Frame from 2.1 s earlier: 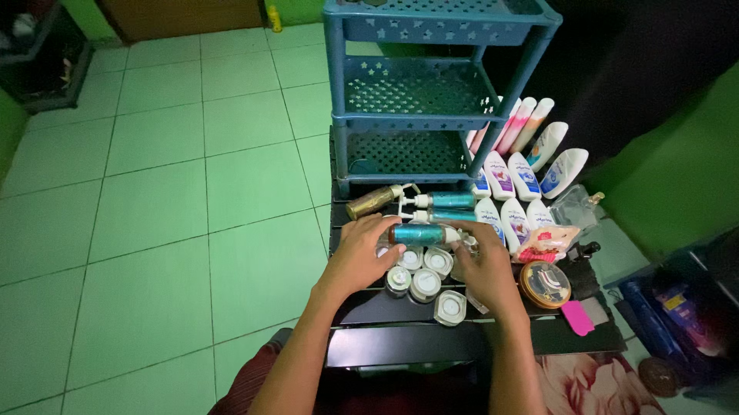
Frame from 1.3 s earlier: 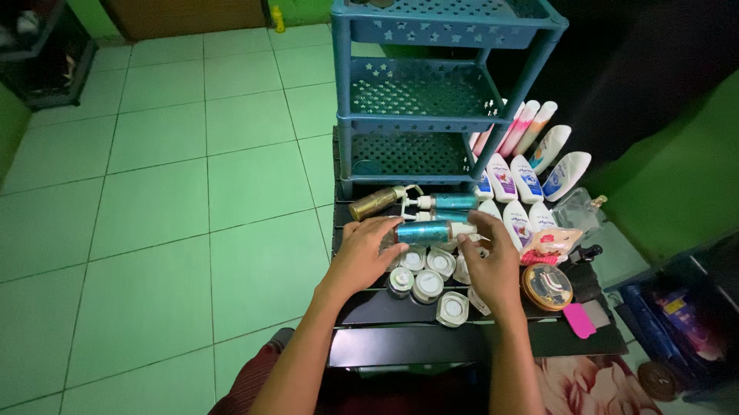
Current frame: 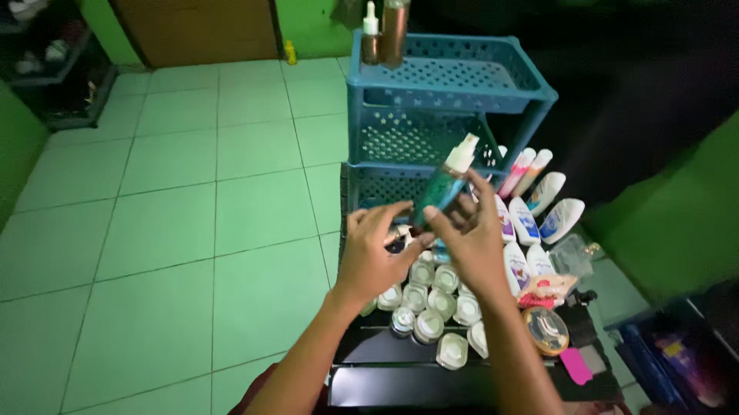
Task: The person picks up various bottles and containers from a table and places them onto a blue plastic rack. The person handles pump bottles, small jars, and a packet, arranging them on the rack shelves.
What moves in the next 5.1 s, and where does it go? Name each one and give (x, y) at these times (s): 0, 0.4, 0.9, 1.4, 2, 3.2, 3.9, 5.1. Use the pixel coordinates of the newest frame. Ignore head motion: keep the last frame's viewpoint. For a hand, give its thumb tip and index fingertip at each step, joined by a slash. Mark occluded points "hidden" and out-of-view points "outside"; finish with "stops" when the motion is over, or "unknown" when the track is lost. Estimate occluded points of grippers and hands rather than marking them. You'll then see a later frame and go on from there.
teal spray bottle: (442, 188) (491, 21) (428, 20) (414, 25) (414, 24) (415, 66) stops
gold pump bottle: (393, 239) (393, 239) (393, 239) (393, 239) (393, 239) (393, 239) (377, 242) (380, 245)
left hand: (428, 240)/(408, 207) (380, 86)/(369, 72) (384, 18)/outside (395, 37)/(378, 6) (394, 35)/(378, 7) (357, 218)/(346, 220) (367, 253)/(357, 238) (362, 255)/(358, 238)
right hand: (431, 213)/(460, 173) (473, 66)/(492, 29) (427, 57)/(436, 21) (416, 56)/(430, 21) (414, 67)/(429, 24) (476, 238)/(482, 232) (457, 263)/(461, 254) (468, 269)/(471, 251)

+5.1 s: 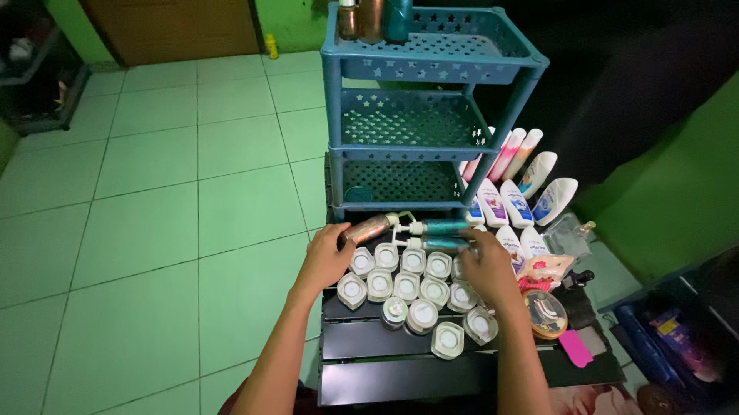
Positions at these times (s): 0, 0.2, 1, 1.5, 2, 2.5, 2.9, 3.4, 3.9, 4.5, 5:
teal pump bottle: (438, 243) (438, 243) (438, 243) (438, 243) (433, 244) (427, 242) (426, 243) (424, 238) (427, 241) (455, 232) (453, 219)
gold pump bottle: (371, 229) (368, 227) (362, 232) (370, 228) (371, 227) hidden hidden hidden hidden (373, 231) (362, 241)
left hand: (352, 241)/(348, 223) (350, 234)/(346, 220) (343, 238)/(339, 225) (375, 239)/(376, 233) (387, 247)/(386, 244) (386, 239)/(386, 229) (379, 243)/(382, 233) (380, 246)/(381, 240) (381, 246)/(382, 244) (377, 233)/(378, 224) (425, 241)/(421, 212)
right hand: (461, 250)/(463, 232) (463, 249)/(465, 231) (465, 249)/(466, 232) (463, 246)/(473, 234) (459, 245)/(466, 234) (463, 243)/(470, 233) (455, 246)/(464, 237) (454, 247)/(462, 234) (455, 241)/(460, 230) (485, 236)/(498, 218) (482, 238)/(471, 232)

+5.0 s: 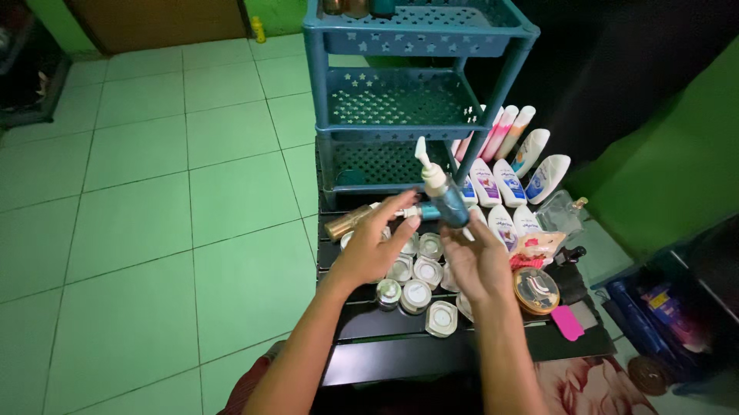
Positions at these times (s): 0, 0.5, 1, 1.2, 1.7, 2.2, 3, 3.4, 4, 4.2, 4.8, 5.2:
teal pump bottle: (446, 199) (437, 194) (429, 193) (424, 192) (434, 192) (416, 197) (404, 201) (411, 204) (426, 213) (425, 213) (424, 211) (431, 209)
left hand: (417, 220)/(412, 191) (419, 213)/(425, 189) (419, 217)/(418, 194) (415, 218)/(412, 197) (426, 225)/(421, 202) (417, 218)/(399, 182) (396, 213)/(401, 187) (392, 204)/(388, 179) (400, 207)/(408, 191) (400, 207)/(411, 190) (407, 210)/(416, 181) (419, 217)/(423, 191)
right hand: (474, 217)/(464, 211) (430, 233)/(441, 212) (427, 234)/(439, 210) (427, 232)/(437, 208) (444, 232)/(447, 209) (424, 242)/(447, 212) (417, 245)/(435, 217) (418, 245)/(448, 212) (435, 235)/(455, 207) (435, 237)/(453, 208) (457, 243)/(448, 236) (444, 237)/(452, 218)

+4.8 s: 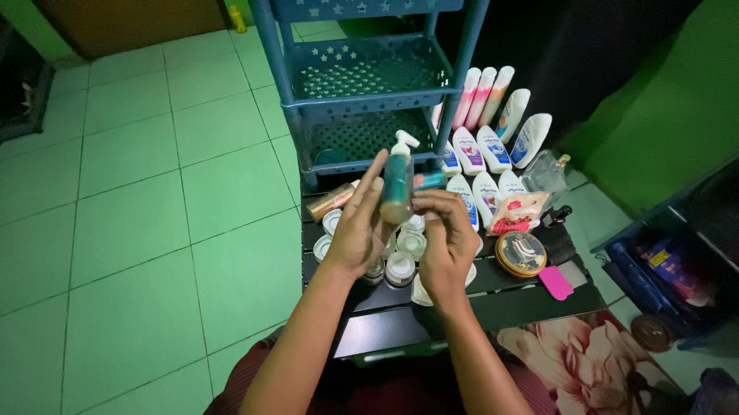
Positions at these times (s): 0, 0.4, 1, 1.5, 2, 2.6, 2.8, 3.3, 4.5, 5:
teal pump bottle: (397, 182) (405, 181) (408, 184) (406, 189) (401, 187) (416, 193) (409, 190) (378, 181) (334, 29) outside
left hand: (376, 181)/(387, 152) (390, 188)/(395, 163) (402, 198)/(391, 165) (398, 195)/(403, 171) (389, 200)/(377, 167) (409, 220)/(387, 183) (402, 210)/(385, 172) (368, 190)/(371, 171) (347, 74)/(321, 27) outside
right hand: (429, 211)/(419, 204) (418, 207)/(425, 187) (428, 204)/(419, 183) (434, 195)/(402, 200) (456, 188)/(430, 185) (476, 186)/(448, 180) (456, 195)/(437, 186) (400, 209)/(397, 193) (350, 97)/(357, 56) outside

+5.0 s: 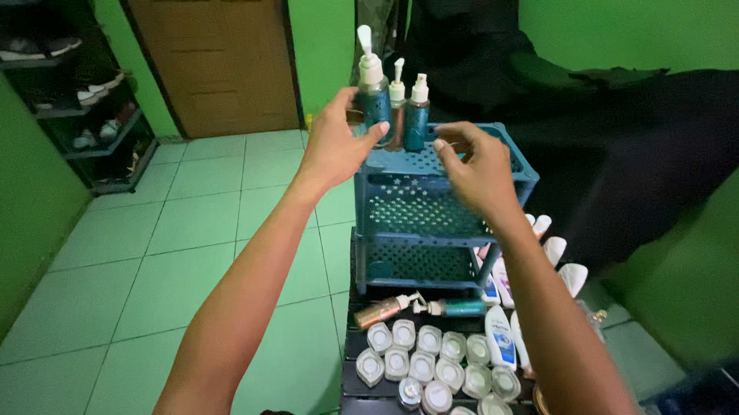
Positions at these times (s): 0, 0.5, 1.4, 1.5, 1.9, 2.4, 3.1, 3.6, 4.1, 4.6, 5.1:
teal pump bottle: (374, 101) (379, 119) (383, 128) stops
left hand: (384, 128)/(360, 94) (384, 140)/(369, 104) (384, 147)/(374, 118) (384, 146)/(372, 116) (391, 146)/(368, 114) (392, 139)/(364, 114) (348, 263)/(333, 251) (366, 317)/(357, 303) (372, 321)/(371, 305) (369, 322)/(368, 309) (364, 315)/(362, 304)
right hand: (438, 144)/(439, 131) (428, 143)/(439, 133) (419, 151)/(436, 127) (419, 152)/(436, 130) (417, 152)/(432, 126) (431, 124)/(444, 114) (462, 283)/(464, 279) (461, 343)/(465, 335) (446, 344)/(448, 334) (450, 345)/(452, 336) (453, 345)/(455, 336)

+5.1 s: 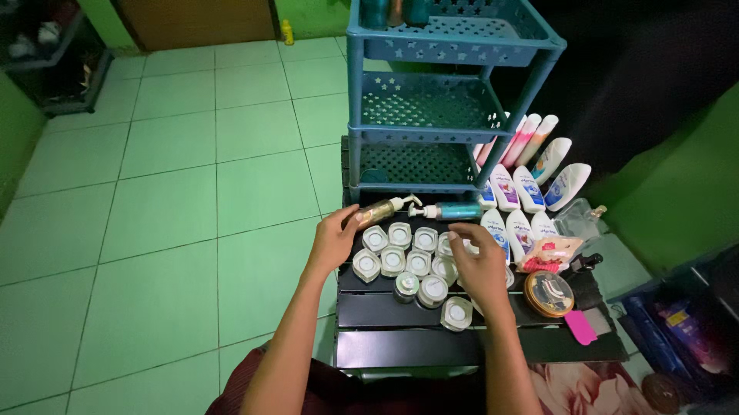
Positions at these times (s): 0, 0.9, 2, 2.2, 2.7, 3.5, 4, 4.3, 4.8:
gold pump bottle: (376, 212) (410, 211) (454, 229) (456, 227) (467, 224) (464, 207) (450, 202) (450, 202) (435, 204)
left hand: (359, 215)/(356, 206) (384, 217)/(396, 209) (430, 234)/(447, 209) (441, 236)/(449, 205) (455, 235)/(461, 204) (453, 236)/(451, 210) (428, 218)/(446, 202) (435, 219)/(443, 199) (418, 210)/(438, 203)
right hand: (451, 234)/(452, 227) (442, 229)/(445, 213) (470, 201)/(447, 202) (475, 204)/(448, 206) (492, 203)/(462, 215) (476, 209)/(468, 197) (462, 220)/(471, 190) (448, 221)/(468, 193) (438, 230)/(461, 198)

